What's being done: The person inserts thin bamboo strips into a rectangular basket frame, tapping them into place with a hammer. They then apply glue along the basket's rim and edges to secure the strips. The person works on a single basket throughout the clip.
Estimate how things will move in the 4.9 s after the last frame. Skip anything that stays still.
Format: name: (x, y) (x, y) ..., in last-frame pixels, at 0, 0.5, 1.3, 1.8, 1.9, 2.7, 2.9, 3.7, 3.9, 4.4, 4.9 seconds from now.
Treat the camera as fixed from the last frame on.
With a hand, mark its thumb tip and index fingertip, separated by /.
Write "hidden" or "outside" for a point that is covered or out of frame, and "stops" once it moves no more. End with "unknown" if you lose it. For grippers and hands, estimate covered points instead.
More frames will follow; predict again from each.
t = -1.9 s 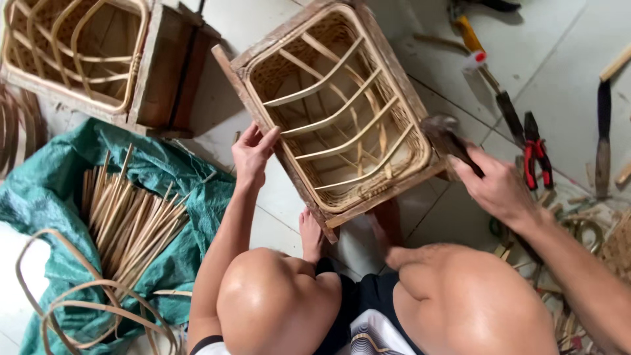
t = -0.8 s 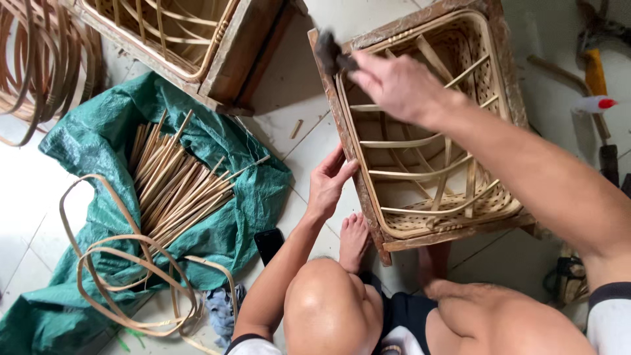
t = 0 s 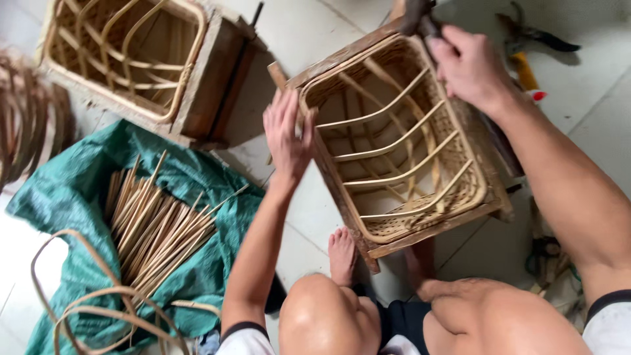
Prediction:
woven bamboo basket in wooden mold frame: (389, 141) (396, 144) (392, 142) (388, 145) (388, 141) (393, 131) (391, 128) (400, 146) (398, 141) (387, 136) (395, 133)
dark-handled hammer: (442, 54) (457, 44) (557, 180) (500, 257) (470, 260) (528, 232) (555, 245) (474, 264) (482, 253) stops
black-bladed knife with wooden handle: outside outside outside outside outside outside outside outside outside (580, 172) (484, 140)
left hand: (310, 117)/(294, 95) (308, 102)/(308, 77) (301, 101)/(293, 90) (301, 95)/(296, 87) (299, 95)/(295, 88) (297, 104)/(288, 87) (293, 102)/(291, 94) (311, 96)/(316, 84) (307, 93)/(310, 83) (300, 106)/(277, 93) (280, 121)/(281, 109)
right hand: (432, 44)/(431, 54) (454, 46)/(447, 44) (538, 191)/(531, 175) (491, 264)/(490, 234) (475, 271)/(467, 242) (520, 235)/(525, 221) (536, 277)/(540, 269) (467, 277)/(475, 266) (539, 262)/(541, 258) (586, 184)/(600, 177) (551, 156)/(554, 130)

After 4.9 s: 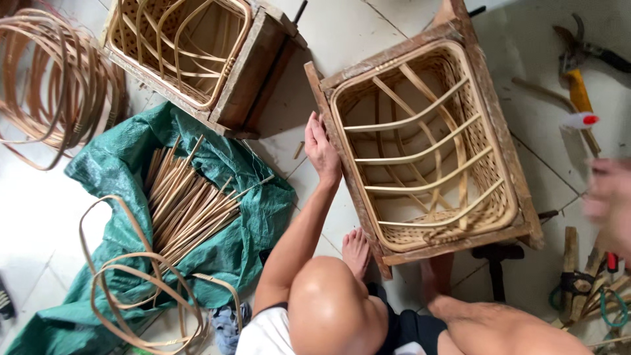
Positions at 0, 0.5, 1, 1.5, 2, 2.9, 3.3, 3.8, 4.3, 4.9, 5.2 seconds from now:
woven bamboo basket in wooden mold frame: (424, 146) (427, 150) (427, 150) (427, 150) (438, 148) (428, 150) (429, 150) (434, 154) stops
black-bladed knife with wooden handle: (518, 168) (391, 109) (402, 86) (592, 99) (579, 174) (549, 170) stops
small white glue bottle with red cap: (579, 120) (579, 120) (579, 120) (579, 120) (579, 120) (615, 102) (447, 76) (410, 64) (434, 30) (409, 53) (411, 70)
left hand: (313, 122)/(315, 111) (277, 114)/(279, 105) (278, 117)/(280, 109) (323, 117)/(318, 121) (342, 104)/(331, 112) (338, 107)/(325, 119) (350, 102)/(314, 82) stops
right hand: (587, 188)/(593, 162) (397, 125)/(393, 99) (412, 110)/(402, 86) (588, 128)/(591, 116) (566, 188)/(576, 175) (596, 111)/(617, 102) (449, 93)/(449, 63) (412, 68)/(416, 49) (442, 30)/(420, 28) (411, 71)/(412, 45) (411, 86)/(414, 56)

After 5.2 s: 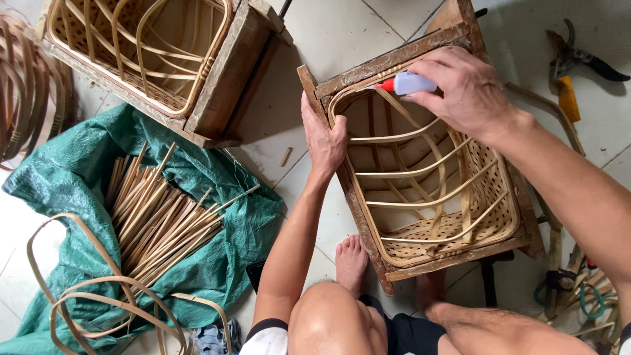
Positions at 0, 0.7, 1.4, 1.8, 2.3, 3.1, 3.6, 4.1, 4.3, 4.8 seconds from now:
small white glue bottle with red cap: (409, 84) (397, 83) (432, 74) (468, 65) (473, 67) (484, 60) (520, 91) (504, 126) (503, 127) (508, 162)
right hand: (408, 100)/(412, 70) (401, 96)/(403, 73) (431, 84)/(440, 66) (466, 80)/(478, 56) (469, 75)/(480, 58) (486, 69)/(498, 51) (511, 108)/(523, 93) (515, 120)/(503, 134) (514, 119)/(501, 134) (517, 159)/(511, 171)

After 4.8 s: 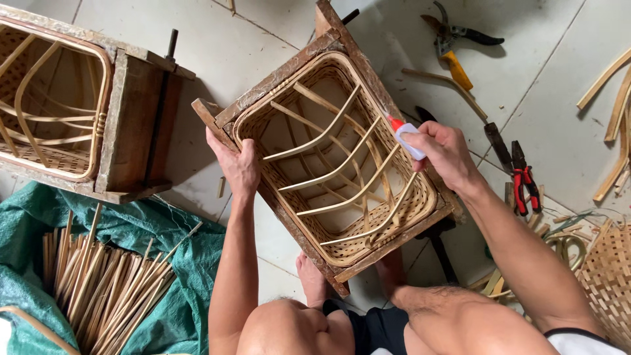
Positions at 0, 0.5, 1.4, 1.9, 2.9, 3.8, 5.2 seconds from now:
woven bamboo basket in wooden mold frame: (334, 160) (334, 161) (333, 159) (331, 159) (331, 139) (336, 145) (341, 150)
small white glue bottle with red cap: (409, 139) (418, 155) (451, 207) (451, 210) (463, 233) (436, 232) (388, 243)
left hand: (247, 141)/(209, 124) (248, 141)/(209, 122) (248, 142)/(209, 123) (247, 144)/(209, 124) (261, 87)/(217, 64) (312, 241)/(284, 205) (307, 244)/(286, 206)
right hand: (410, 137)/(413, 147) (419, 152)/(421, 163) (449, 206)/(450, 212) (448, 210)/(452, 217) (464, 248)/(468, 221) (446, 245)/(441, 221) (400, 252)/(390, 232)

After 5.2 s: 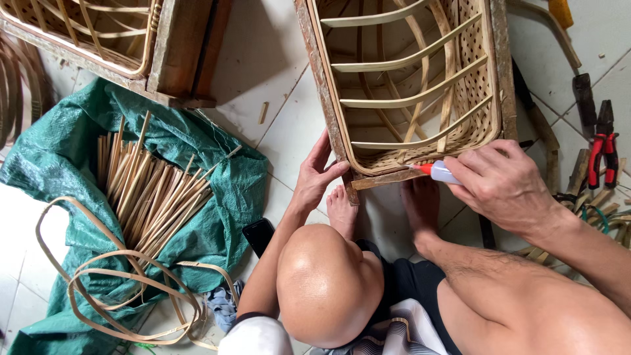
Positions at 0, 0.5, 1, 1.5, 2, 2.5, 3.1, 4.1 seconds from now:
woven bamboo basket in wooden mold frame: (406, 64) (404, 59) (406, 59) (404, 57) (402, 53) (402, 51) (406, 49) (404, 36)
small white glue bottle with red cap: (443, 172) (422, 177) (419, 157) (360, 121) (345, 123) (347, 69) (342, 58) outside
right hand: (454, 184)/(449, 160) (429, 189)/(428, 166) (427, 170)/(422, 144) (376, 111)/(353, 104) (354, 112)/(344, 106) (359, 55)/(336, 56) (350, 46)/(339, 42) outside

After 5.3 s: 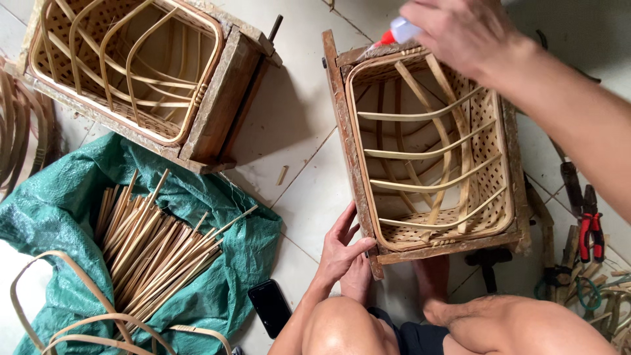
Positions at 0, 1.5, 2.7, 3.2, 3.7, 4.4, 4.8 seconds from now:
woven bamboo basket in wooden mold frame: (429, 148) (429, 151) (422, 146) (417, 145) stops
small white glue bottle with red cap: (402, 30) (458, 53) (532, 91) (519, 105) (519, 141) (516, 178) (526, 219)
right hand: (406, 27)/(416, 25) (465, 57)/(477, 51) (533, 95)/(527, 101) (523, 99)/(509, 110) (524, 141)/(513, 152) (521, 174)/(512, 182) (530, 218)/(519, 222)

